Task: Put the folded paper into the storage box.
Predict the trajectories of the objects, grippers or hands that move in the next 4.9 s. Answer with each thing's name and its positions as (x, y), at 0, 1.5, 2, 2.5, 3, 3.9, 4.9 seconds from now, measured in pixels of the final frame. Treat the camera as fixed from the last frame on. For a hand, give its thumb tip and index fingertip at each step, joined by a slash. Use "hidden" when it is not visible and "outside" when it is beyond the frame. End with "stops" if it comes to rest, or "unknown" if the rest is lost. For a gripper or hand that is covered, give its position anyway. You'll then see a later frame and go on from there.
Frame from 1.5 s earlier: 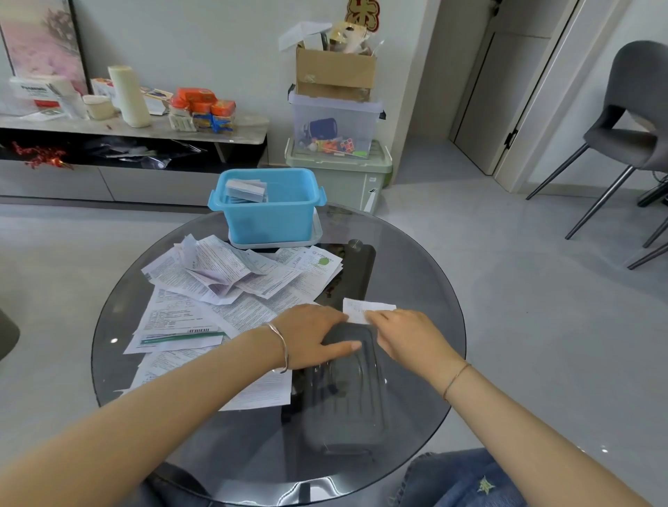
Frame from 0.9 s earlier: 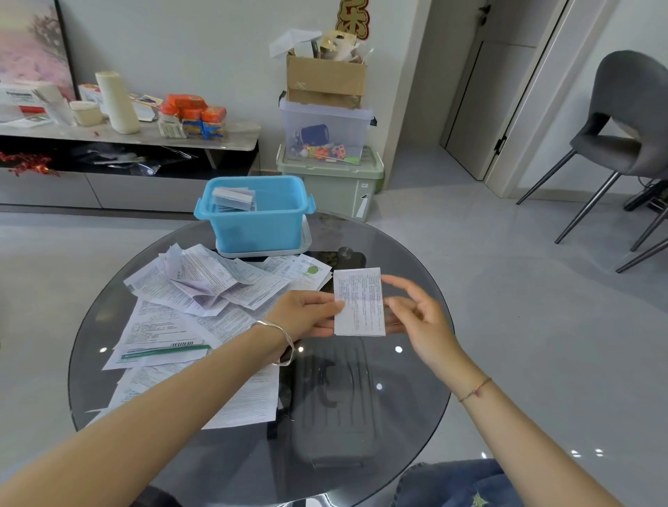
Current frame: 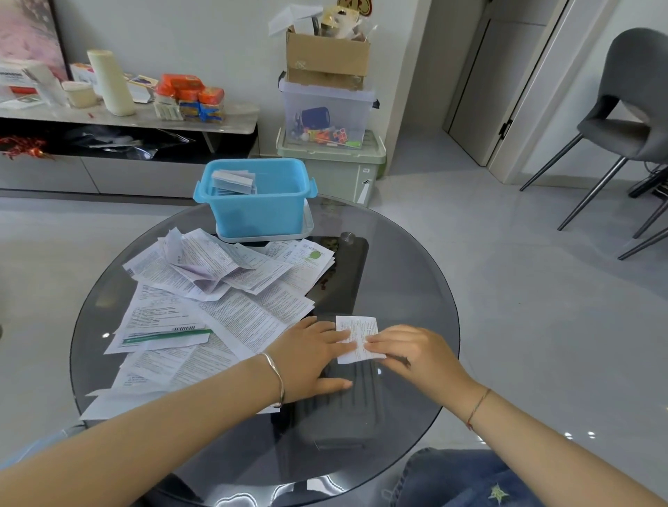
small white printed leaflet: (358, 339) (353, 328) (353, 331) (356, 326) (279, 224) (231, 190) (228, 186)
left hand: (356, 382)/(360, 336) (366, 394)/(355, 328) (370, 392)/(351, 334) (358, 338)/(353, 321) (270, 214)/(271, 222) (214, 184)/(214, 178) (297, 282)/(293, 253)
right hand: (370, 354)/(365, 349) (368, 344)/(364, 338) (387, 346)/(375, 343) (378, 332)/(376, 333) (297, 217)/(298, 216) (243, 191)/(252, 178) (320, 253)/(322, 251)

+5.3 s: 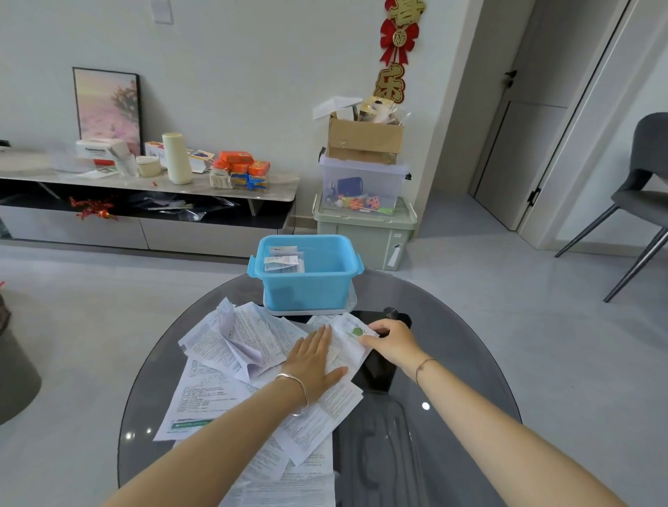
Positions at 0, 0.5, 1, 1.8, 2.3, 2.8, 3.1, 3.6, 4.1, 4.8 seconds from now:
white leaflet with green dot: (353, 336) (389, 312) (430, 425) (433, 423) (432, 423) (431, 423) (433, 424) (436, 430) (437, 433) (436, 441)
left hand: (345, 362)/(329, 322) (364, 343)/(339, 293) (421, 490)/(419, 405) outside/(426, 420) outside/(426, 425) outside/(425, 425) outside/(426, 425) outside/(438, 431) outside/(414, 431) (437, 491)/(420, 403)
right hand: (359, 338)/(366, 330) (407, 300)/(414, 305) (441, 446)/(453, 454) (434, 408)/(444, 414) (433, 401)/(442, 410) (442, 438)/(430, 428) (444, 457)/(427, 438) (463, 456)/(442, 440) (455, 461)/(447, 441) (446, 432)/(442, 438)

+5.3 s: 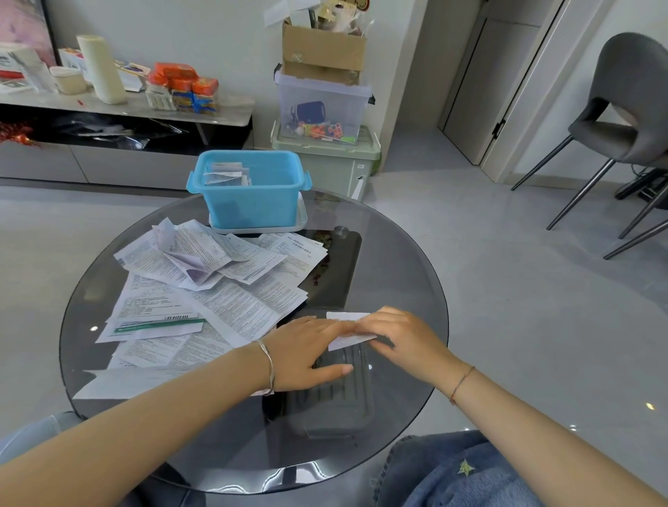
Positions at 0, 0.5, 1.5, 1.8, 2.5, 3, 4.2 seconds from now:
white leaflet with green dot: (350, 328) (350, 321) (346, 319) (350, 317) (350, 322) (339, 284) (261, 197)
left hand: (353, 364)/(363, 319) (343, 372)/(352, 318) (350, 373)/(348, 318) (334, 355)/(329, 335) (348, 366)/(350, 322) (312, 280)/(314, 261) (207, 190)/(189, 174)
right hand: (365, 340)/(349, 328) (356, 322)/(368, 331) (359, 333)/(354, 328) (359, 347)/(347, 326) (363, 335)/(356, 317) (357, 279)/(348, 281) (285, 174)/(279, 174)

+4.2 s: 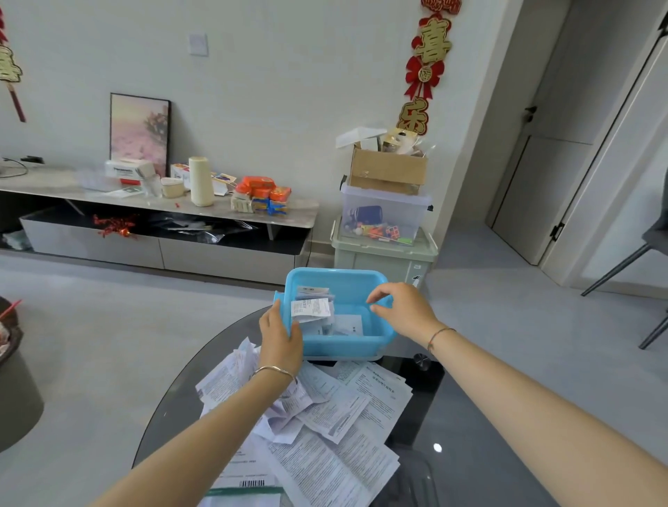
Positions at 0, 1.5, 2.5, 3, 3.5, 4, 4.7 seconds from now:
white leaflet with bold title: (378, 397) (421, 378) outside (475, 506) (475, 504) stops
left hand: (294, 317)/(278, 297) (404, 378)/(389, 349) outside outside outside outside outside
right hand: (373, 303)/(367, 303) (455, 371)/(450, 374) outside (490, 500)/outside (490, 496)/outside (488, 487)/(499, 498) outside

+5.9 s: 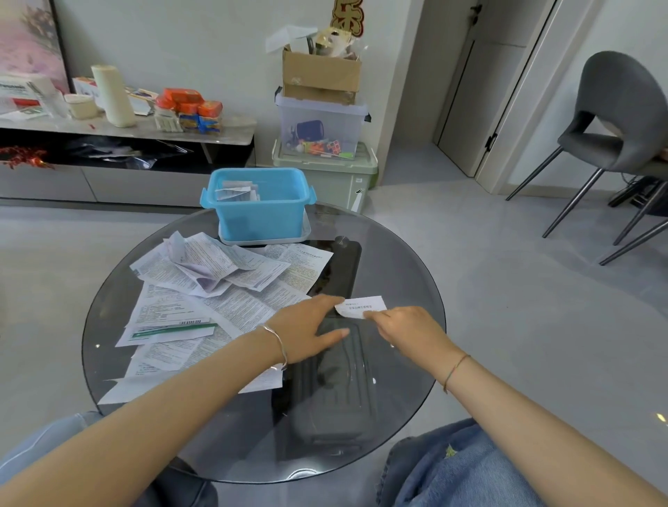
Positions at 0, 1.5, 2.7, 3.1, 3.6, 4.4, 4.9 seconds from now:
white leaflet with bold title: (361, 307) (356, 267) (349, 269) (351, 265) (346, 262) (288, 176) (281, 199)
left hand: (348, 328)/(346, 294) (342, 266)/(335, 275) (347, 279)/(348, 276) (348, 273)/(348, 269) (349, 274)/(345, 264) (225, 179)/(210, 159) (220, 202)/(221, 176)
right hand: (391, 337)/(374, 325) (369, 273)/(370, 282) (355, 279)/(350, 286) (362, 275)/(365, 287) (362, 271)/(367, 288) (303, 170)/(299, 169) (288, 186)/(288, 190)

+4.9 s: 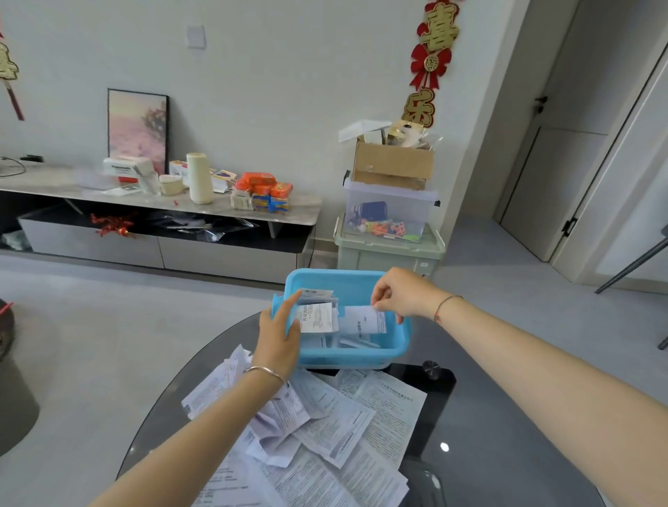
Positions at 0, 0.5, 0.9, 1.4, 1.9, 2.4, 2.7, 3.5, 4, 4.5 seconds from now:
white leaflet with bold title: (364, 320) (357, 334) hidden hidden hidden hidden hidden hidden hidden hidden
white leaflet with dense text: (387, 415) (387, 415) (387, 415) (398, 417) (527, 481) outside outside outside outside outside
left hand: (293, 318)/(298, 287) (298, 320)/(299, 291) (303, 301)/(295, 282) (378, 354)/(361, 314) (468, 425)/(470, 426) outside outside outside outside outside
right hand: (375, 304)/(374, 309) (367, 321)/(361, 317) (399, 321)/(404, 314) (430, 401)/(430, 394) (534, 426)/(516, 415) outside outside outside outside outside

